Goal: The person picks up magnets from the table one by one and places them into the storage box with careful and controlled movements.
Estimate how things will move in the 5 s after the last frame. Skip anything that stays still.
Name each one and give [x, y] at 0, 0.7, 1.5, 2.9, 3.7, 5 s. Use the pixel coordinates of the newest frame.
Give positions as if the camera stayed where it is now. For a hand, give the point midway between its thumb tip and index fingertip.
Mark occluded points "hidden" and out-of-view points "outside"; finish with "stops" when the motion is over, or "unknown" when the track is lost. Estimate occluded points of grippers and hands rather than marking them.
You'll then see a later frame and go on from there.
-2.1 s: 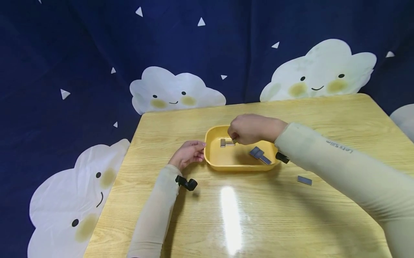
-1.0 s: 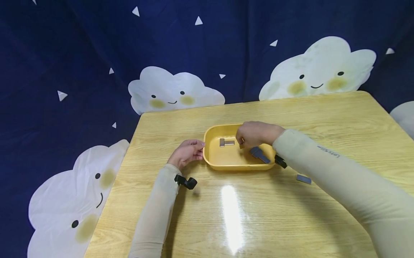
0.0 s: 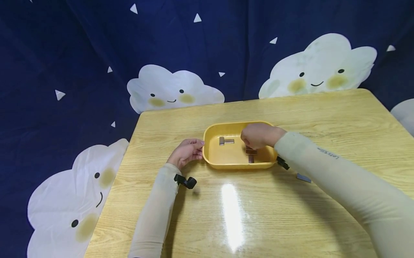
right hand: [254, 143] [254, 143] [256, 143] [277, 132] [318, 151] [311, 181]

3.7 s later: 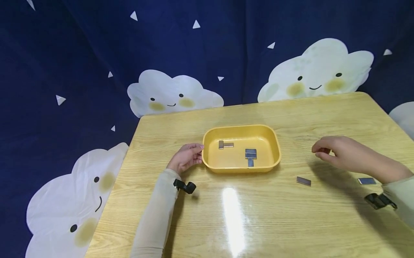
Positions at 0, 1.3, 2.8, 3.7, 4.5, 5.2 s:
small rectangular metal magnet: [304, 181] [304, 181] [301, 175] [305, 167] [308, 158] [304, 150]
right hand: [316, 154] [310, 184] [301, 176] [307, 167] [310, 158] [307, 152]

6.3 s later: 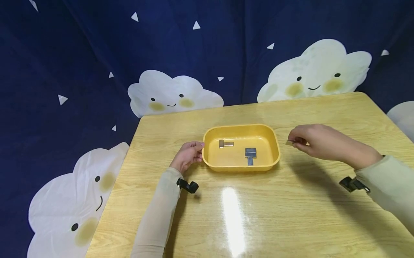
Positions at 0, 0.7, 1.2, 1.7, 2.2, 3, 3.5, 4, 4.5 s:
small rectangular metal magnet: [290, 143] [277, 144] [267, 144] [258, 140] [249, 138] [240, 139] [241, 143] [242, 148] [244, 150]
right hand: [293, 145] [279, 145] [272, 145] [262, 141] [255, 137] [245, 138] [244, 144] [246, 147] [248, 148]

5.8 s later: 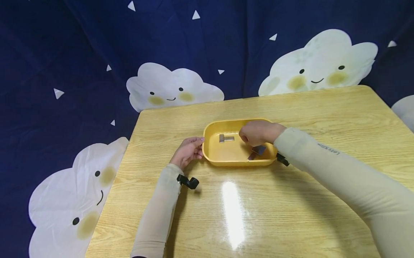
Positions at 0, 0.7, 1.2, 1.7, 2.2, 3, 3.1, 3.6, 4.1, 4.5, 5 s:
cluster of dark metal magnets: [257, 151] [270, 149] stops
right hand: [252, 142] [256, 140] [255, 138] [264, 129] [284, 121] [310, 141] [310, 144] [308, 148] [313, 147] [310, 146] [309, 144]

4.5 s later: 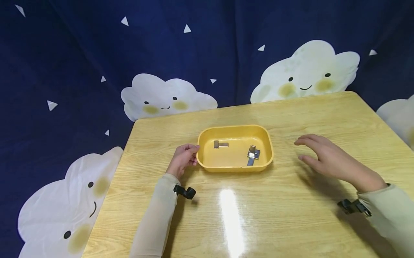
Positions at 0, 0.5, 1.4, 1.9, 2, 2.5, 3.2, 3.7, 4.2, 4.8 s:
yellow plastic storage box: [235, 148] [235, 148] [236, 142] [236, 138] [237, 137] [238, 132] [234, 122] [233, 116] stops
left hand: [202, 149] [202, 148] [204, 141] [204, 137] [204, 135] [206, 131] [203, 124] [203, 118] [205, 117] [206, 113]
right hand: [298, 150] [298, 149] [299, 152] [294, 151] [292, 152] [292, 151] [288, 155] [296, 155] [297, 158] [291, 153]

